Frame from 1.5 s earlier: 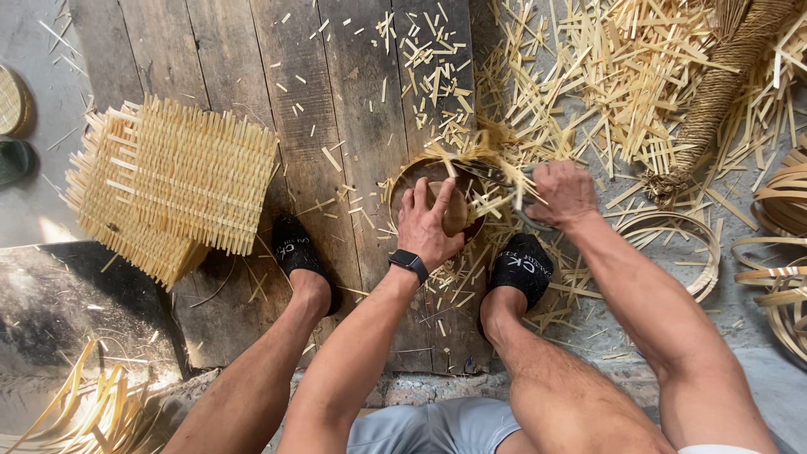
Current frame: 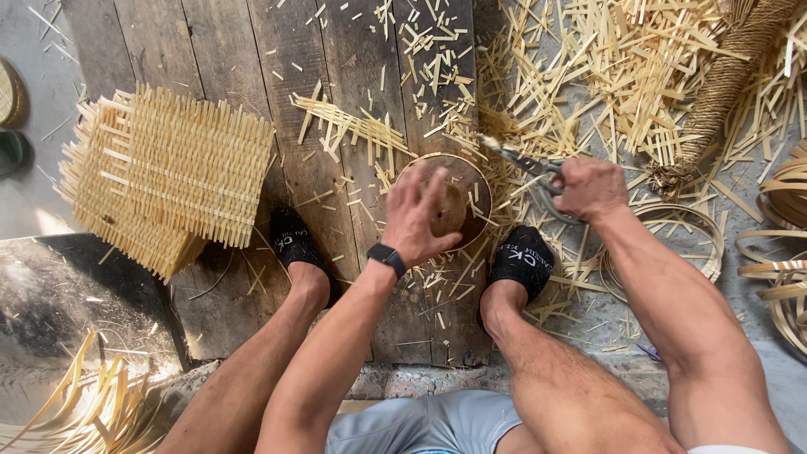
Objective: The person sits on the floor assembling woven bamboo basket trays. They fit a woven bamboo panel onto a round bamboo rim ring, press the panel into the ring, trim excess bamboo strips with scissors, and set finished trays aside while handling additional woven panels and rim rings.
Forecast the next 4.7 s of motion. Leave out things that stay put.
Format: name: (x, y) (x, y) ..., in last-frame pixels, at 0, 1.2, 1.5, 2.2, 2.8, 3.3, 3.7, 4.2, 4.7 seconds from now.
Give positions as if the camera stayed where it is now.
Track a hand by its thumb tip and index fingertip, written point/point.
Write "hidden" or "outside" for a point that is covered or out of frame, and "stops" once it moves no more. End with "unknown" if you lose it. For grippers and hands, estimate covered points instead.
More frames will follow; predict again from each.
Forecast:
large metal scissors: (535, 169) (579, 155) stops
round dark wooden mold: (445, 204) (441, 205) (434, 208) (446, 209) (443, 203) (447, 200) (445, 204) (462, 203) (531, 206)
round woven bamboo tray: (441, 204) (441, 205) (438, 205) (449, 205) (446, 200) (448, 199) (438, 202) (435, 190) (398, 178)
bunch of bamboo trimmings: (353, 124) (609, 67) hidden hidden hidden hidden hidden hidden hidden
left hand: (453, 233)/(441, 170) (573, 95)/(553, 41) (428, 149)/(422, 152) (454, 150)/(448, 149) (407, 190)/(403, 187) (430, 226)/(430, 220) (417, 216)/(417, 201) (406, 175)/(421, 173) (363, 184)/(364, 188)
right hand: (553, 170)/(570, 179) (512, 215)/(515, 208) (486, 200)/(492, 187) (486, 195)/(490, 192) (485, 206)/(484, 208) (487, 218)/(486, 222) (475, 214)/(501, 175) (474, 214)/(465, 195) (555, 221)/(537, 200)

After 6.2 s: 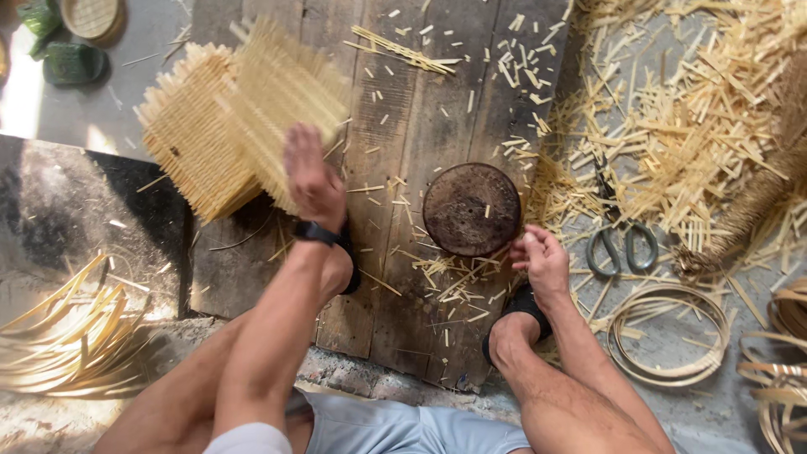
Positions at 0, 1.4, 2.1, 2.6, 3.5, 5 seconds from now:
woven bamboo panel for a tray: (285, 111) (485, 222) stops
thin bamboo rim ring: (668, 334) (669, 357) (648, 413) (570, 312) (501, 239) (477, 221)
left hand: (315, 159)/(313, 120) (404, 215)/(382, 195) (567, 255)/(587, 258) (472, 186)/(490, 208) (439, 159)/(439, 182) (437, 202)/(432, 194)
right hand: (527, 235)/(522, 226) (677, 373)/(714, 387) (626, 303)/(638, 295) (695, 217)/(636, 242) (618, 193)/(603, 230) (524, 213)/(533, 203)

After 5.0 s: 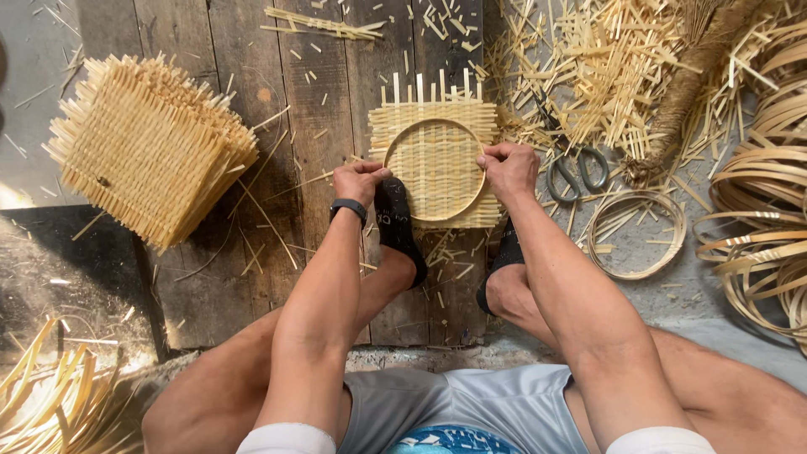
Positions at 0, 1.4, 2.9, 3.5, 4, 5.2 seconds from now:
large metal scissors: (564, 151) (564, 151) (556, 156) (555, 195) (505, 196) (504, 162)
woven bamboo panel for a tray: (435, 161) (447, 144) (444, 168) (443, 171) (434, 172) (441, 182)
thin bamboo rim ring: (435, 169) (447, 168) (437, 173) (439, 179) (432, 178) (436, 189)
left hand: (392, 165)/(385, 159) (439, 122)/(439, 122) (464, 185)/(416, 146) (466, 205)/(451, 142) (453, 206)/(429, 156) (445, 219)/(453, 170)
right hand: (476, 153)/(483, 143) (421, 199)/(421, 170) (554, 191)/(575, 166) (535, 212)/(541, 226) (489, 214)/(502, 226) (507, 171)/(538, 164)

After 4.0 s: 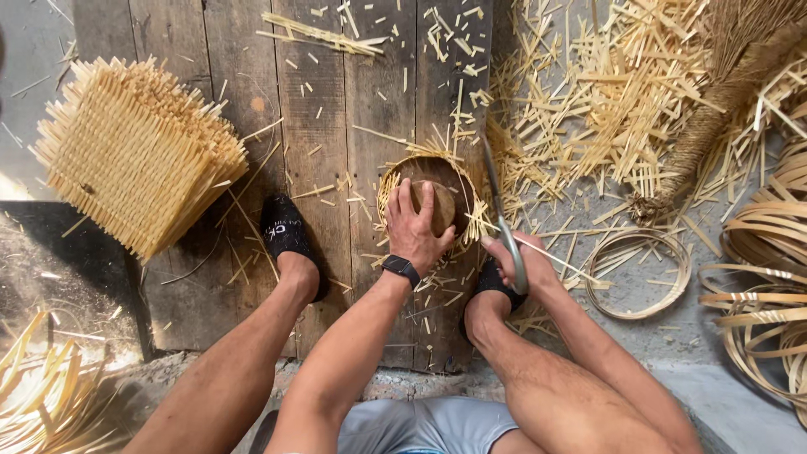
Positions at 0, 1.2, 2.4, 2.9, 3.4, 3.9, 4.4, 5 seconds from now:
large metal scissors: (503, 227) (504, 191) (505, 195) (515, 198) (491, 189) (503, 194) stops
round dark wooden mold: (431, 202) (439, 210) (435, 212) (431, 212) (436, 213) stops
woven bamboo panel for a tray: (429, 202) (433, 212) stops
thin bamboo rim ring: (429, 202) (433, 212) stops
left hand: (449, 230)/(426, 180) (439, 244)/(451, 195) (446, 237)/(418, 182) (450, 244)/(436, 187) (458, 234)/(436, 181) (445, 249)/(460, 198) (462, 247)/(450, 186) (453, 245)/(460, 188)
right hand: (485, 243)/(498, 256) (508, 198)/(541, 195) (534, 194)/(540, 196) (528, 193)/(540, 194) (521, 197)/(539, 195) (509, 201)/(540, 195) (525, 198)/(538, 195) (523, 193)/(534, 196)

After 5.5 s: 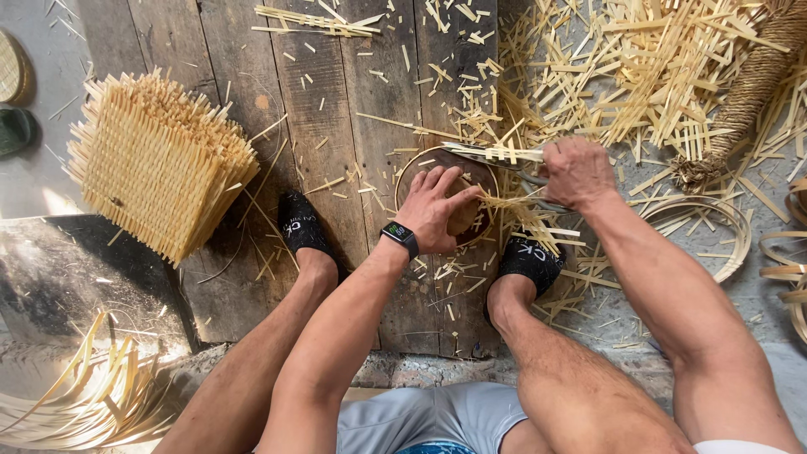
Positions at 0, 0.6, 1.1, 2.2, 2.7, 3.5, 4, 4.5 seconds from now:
large metal scissors: (523, 164) (634, 231) (678, 64) (610, 104) stops
round dark wooden mold: (450, 198) (448, 186) (447, 188) (464, 197) (467, 179) (490, 188) (488, 193) (610, 220)
woven bamboo panel for a tray: (446, 198) (448, 187) (445, 189) (464, 196) (469, 183) (485, 173) (480, 167) (422, 152)
thin bamboo rim ring: (446, 198) (448, 187) (445, 189) (464, 196) (469, 183) (485, 173) (480, 167) (422, 152)
left hand: (448, 243)/(480, 186) (458, 190)/(419, 163) (441, 177)/(416, 161) (419, 176)/(416, 180) (424, 189)/(429, 187) (471, 203)/(451, 169) (458, 159)/(469, 153) (333, 99)/(316, 98)
right hand: (541, 155)/(559, 160) (609, 248)/(628, 247) (647, 84)/(673, 95) (505, 203)/(504, 204) (508, 205)/(503, 205) (495, 199)/(496, 177) (498, 213)/(490, 182) (664, 257)/(633, 202)

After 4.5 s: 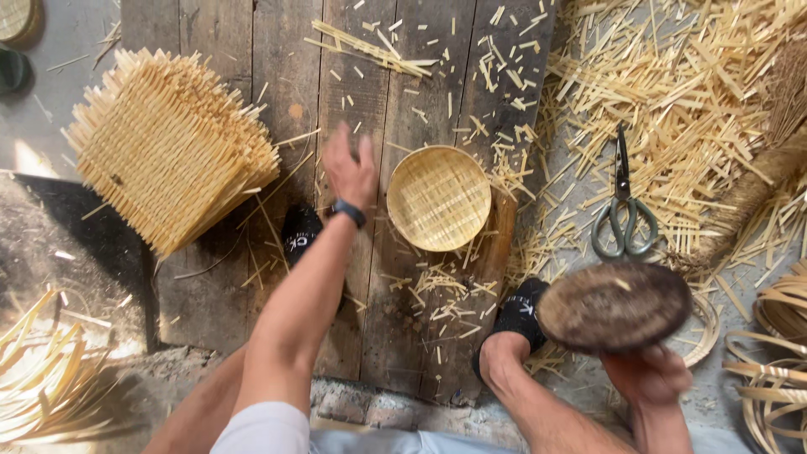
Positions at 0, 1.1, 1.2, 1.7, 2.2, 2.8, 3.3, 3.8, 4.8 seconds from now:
round dark wooden mold: (614, 306) (560, 303) (569, 309) (569, 288) (478, 213) (455, 210) (455, 210) (455, 210) hidden
woven bamboo panel for a tray: (439, 198) (420, 146) (386, 80) (345, 36) stops
thin bamboo rim ring: (439, 198) (420, 146) (386, 80) (345, 36) stops
woven bamboo panel with dark spot: (158, 158) (158, 158) (158, 158) (158, 158) (159, 138) (206, 135) (165, 116) hidden hidden
square woven bamboo panel: hidden hidden hidden hidden hidden hidden (194, 162) (194, 162) (470, 228)
left hand: (366, 132)/(347, 125) (371, 144)/(371, 137) (349, 111)/(344, 106) (327, 81)/(318, 89) (219, 188)/(195, 164) (273, 192)/(249, 167) (151, 161)/(150, 144) unknown
right hand: (653, 348)/(628, 290) (616, 328)/(579, 298) (623, 331)/(591, 301) (614, 310)/(586, 276) (519, 234)/(498, 226) (501, 255)/(491, 257) (505, 253)/(495, 249) (510, 251)/(497, 247) (503, 240)/(505, 230)

